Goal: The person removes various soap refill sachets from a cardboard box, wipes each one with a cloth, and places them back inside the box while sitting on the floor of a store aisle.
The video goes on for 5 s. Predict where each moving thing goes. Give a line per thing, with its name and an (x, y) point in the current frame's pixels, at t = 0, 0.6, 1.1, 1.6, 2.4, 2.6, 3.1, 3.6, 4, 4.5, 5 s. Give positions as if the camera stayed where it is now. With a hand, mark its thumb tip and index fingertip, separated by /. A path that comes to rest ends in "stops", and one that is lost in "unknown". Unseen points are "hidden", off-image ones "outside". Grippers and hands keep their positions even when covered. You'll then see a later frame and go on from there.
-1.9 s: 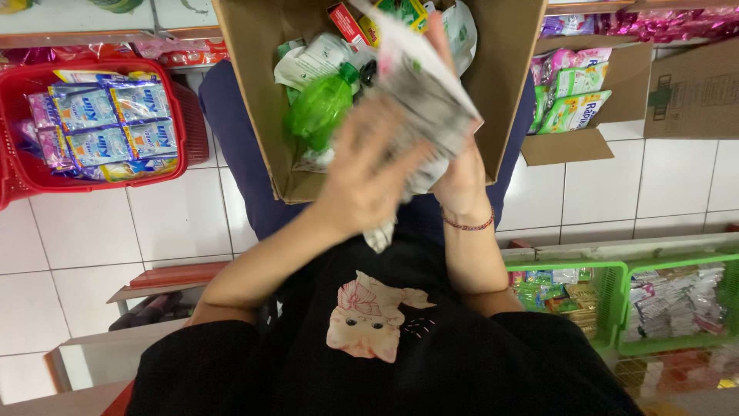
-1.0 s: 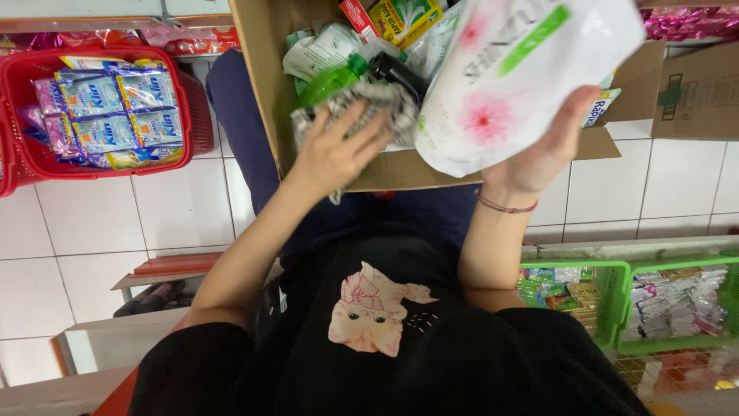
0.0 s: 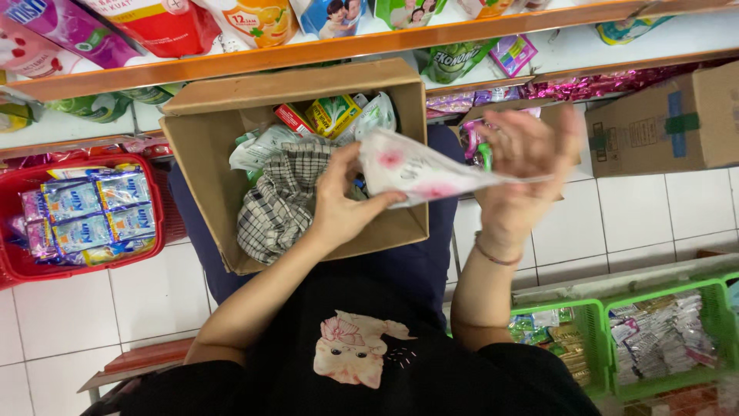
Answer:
large white Shinzui pouch with pink flowers: (427, 171) (367, 36) (356, 27) (354, 24) (354, 14) (353, 9) (347, 9) (346, 5) (348, 6) (327, 44) hidden
checkered cloth: (281, 199) (281, 199) (281, 199) (281, 199) (281, 199) (281, 199) (281, 199) (281, 199) (281, 199) (281, 199) (265, 211)
left hand: (401, 198)/(370, 146) (347, 84)/(302, 27) (337, 69)/(295, 15) (334, 74)/(284, 16) (334, 80)/(288, 8) (336, 79)/(288, 6) (338, 76)/(290, 5) (337, 73)/(272, 2) (338, 82)/(294, 10) (326, 162)/(324, 151) (293, 214)/(301, 197)
right hand: (503, 184)/(557, 116) (371, 65)/(404, 25) (361, 50)/(391, 20) (355, 59)/(399, 19) (360, 53)/(388, 14) (362, 49)/(392, 6) (364, 39)/outside (362, 41)/outside (356, 45)/outside (370, 59)/(390, 34) (293, 141)/(286, 134)

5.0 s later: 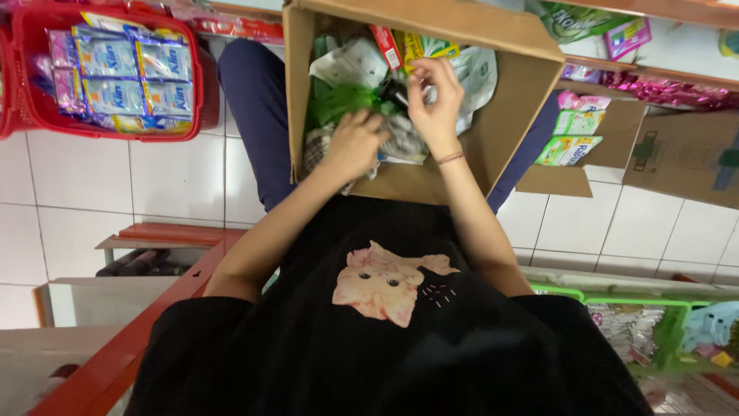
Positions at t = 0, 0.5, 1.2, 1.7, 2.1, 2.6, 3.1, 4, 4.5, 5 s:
checkered cloth: (364, 144) (342, 155) (369, 149) (378, 140) (384, 150) stops
blue and white Dettol pouch: (350, 66) (341, 64) (375, 51) (382, 105) (466, 151) (485, 140) (434, 64) outside outside outside
left hand: (372, 153)/(386, 138) (374, 164)/(392, 144) (390, 165)/(394, 139) (373, 166)/(377, 150) (395, 135)/(393, 92) (397, 189)/(414, 159) (400, 145)/(389, 93) outside outside outside
right hand: (415, 76)/(415, 66) (333, 80)/(325, 61) (388, 72)/(391, 72) (425, 87)/(429, 90) (524, 81)/(515, 94) (521, 66)/(489, 35) (408, 152)/(433, 95) outside outside outside

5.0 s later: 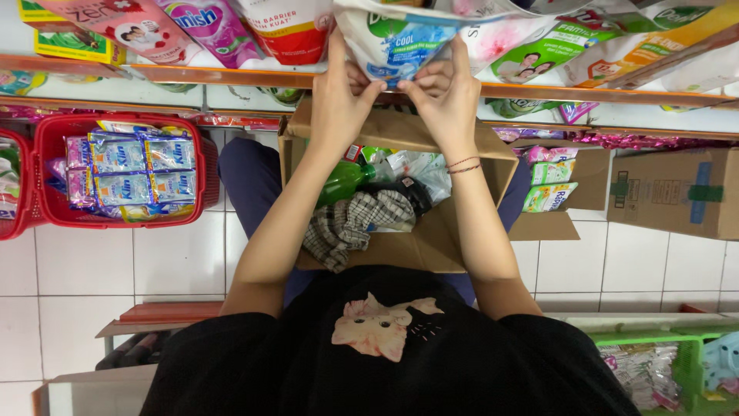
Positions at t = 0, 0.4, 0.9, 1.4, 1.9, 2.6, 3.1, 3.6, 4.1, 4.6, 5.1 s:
small white Shinzui pouch with green top: hidden hidden hidden hidden hidden (418, 148) (418, 148) (422, 152) (405, 161) (407, 169) (381, 193)
left hand: (380, 83)/(336, 21) (379, 76)/(353, 68) (377, 80)/(373, 67) (374, 76)/(375, 59) (376, 76)/(374, 72) (372, 176)/(373, 157) (399, 172)/(402, 156) (395, 143)/(393, 134) (377, 158)/(374, 158) (398, 205)/(398, 192) (386, 173)/(390, 162)
right hand: (405, 84)/(455, 32) (409, 79)/(461, 28) (396, 87)/(403, 72) (395, 86)/(399, 66) (404, 71)/(412, 73) (402, 169)/(406, 171) (421, 169)/(418, 173) (422, 168)/(418, 170) (411, 169)/(411, 166) (419, 168)/(406, 156) (392, 182)/(387, 174)

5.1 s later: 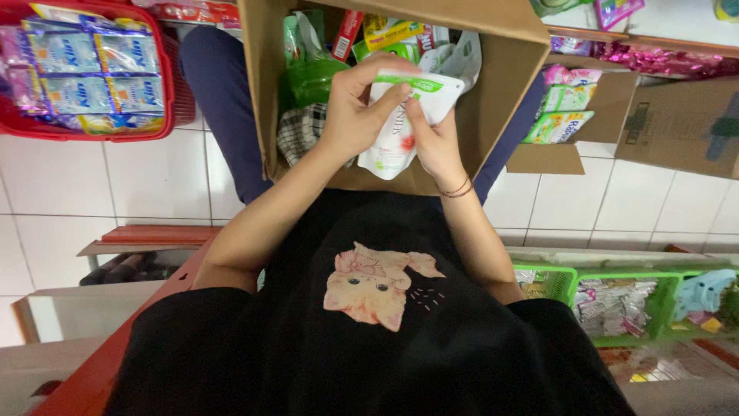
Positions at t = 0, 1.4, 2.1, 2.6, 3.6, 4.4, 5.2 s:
small white Shinzui pouch with green top: (404, 118) (486, 128) (482, 138) (479, 147) (532, 97) hidden (527, 85)
olive-beige cloth: hidden (394, 128) (482, 143) (464, 87) (431, 137) (460, 117) (433, 138)
left hand: (410, 91)/(417, 76) (373, 145)/(382, 133) (472, 196)/(507, 178) (463, 142)/(497, 118) (435, 174)/(432, 133) (461, 176)/(493, 126) (410, 155)/(455, 148)
right hand: (411, 106)/(405, 96) (517, 134)/(515, 110) (502, 154)/(492, 119) (505, 125)/(471, 92) (542, 105)/(543, 60) (494, 126)/(463, 93) (594, 98)/(548, 52)

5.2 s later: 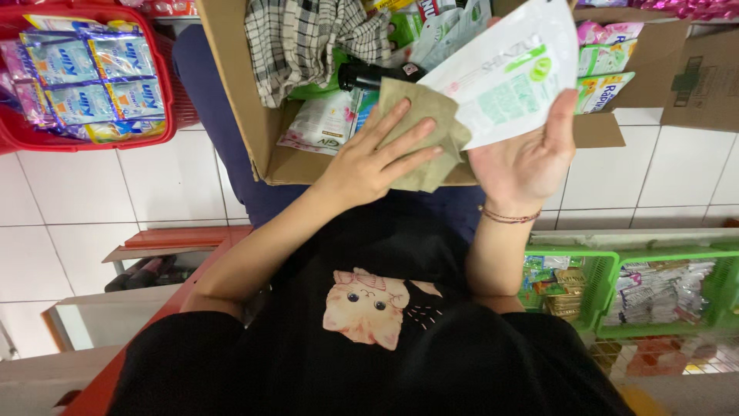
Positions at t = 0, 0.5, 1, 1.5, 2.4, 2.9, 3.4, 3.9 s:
checkered cloth: (306, 42) (306, 42) (353, 74) (424, 140) (427, 141) (344, 107) (399, 170) (426, 125)
small white Shinzui pouch with green top: (502, 76) (496, 103) (482, 92) (431, 74) (478, 63) (499, 75) (467, 61) (454, 57)
olive-beige cloth: (418, 134) (375, 129) hidden hidden hidden hidden hidden hidden
left hand: (395, 154)/(440, 145) (345, 103)/(353, 42) (357, 97)/(372, 68) (449, 144)/(405, 40) (432, 181)/(433, 126) (363, 126)/(380, 110) (427, 151)/(427, 124) (458, 147)/(451, 52)
right hand: (593, 81)/(538, 28) (580, 105)/(530, 55) (510, 102)/(493, 69) (447, 122)/(404, 96) (546, 79)/(488, 42) (493, 112)/(491, 57) (457, 118)/(489, 21) (483, 92)/(419, 81)

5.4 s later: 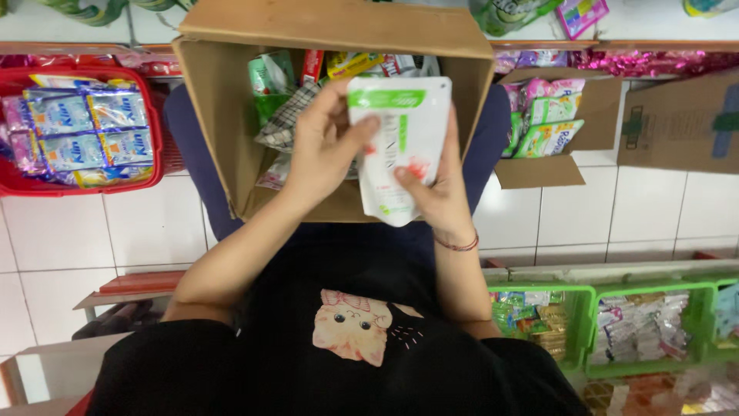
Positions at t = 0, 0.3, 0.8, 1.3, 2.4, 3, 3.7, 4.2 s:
small white Shinzui pouch with green top: (400, 146) (359, 161) (322, 37) outside outside outside hidden hidden
left hand: (375, 123)/(371, 94) (318, 108)/(310, 119) (291, 131)/(264, 67) outside outside outside (326, 126)/(330, 110) (393, 92)/(385, 77)
right hand: (396, 173)/(444, 100) (357, 176)/(374, 124) (325, 106)/(333, 73) outside outside outside (424, 95)/(428, 79) (412, 130)/(411, 120)

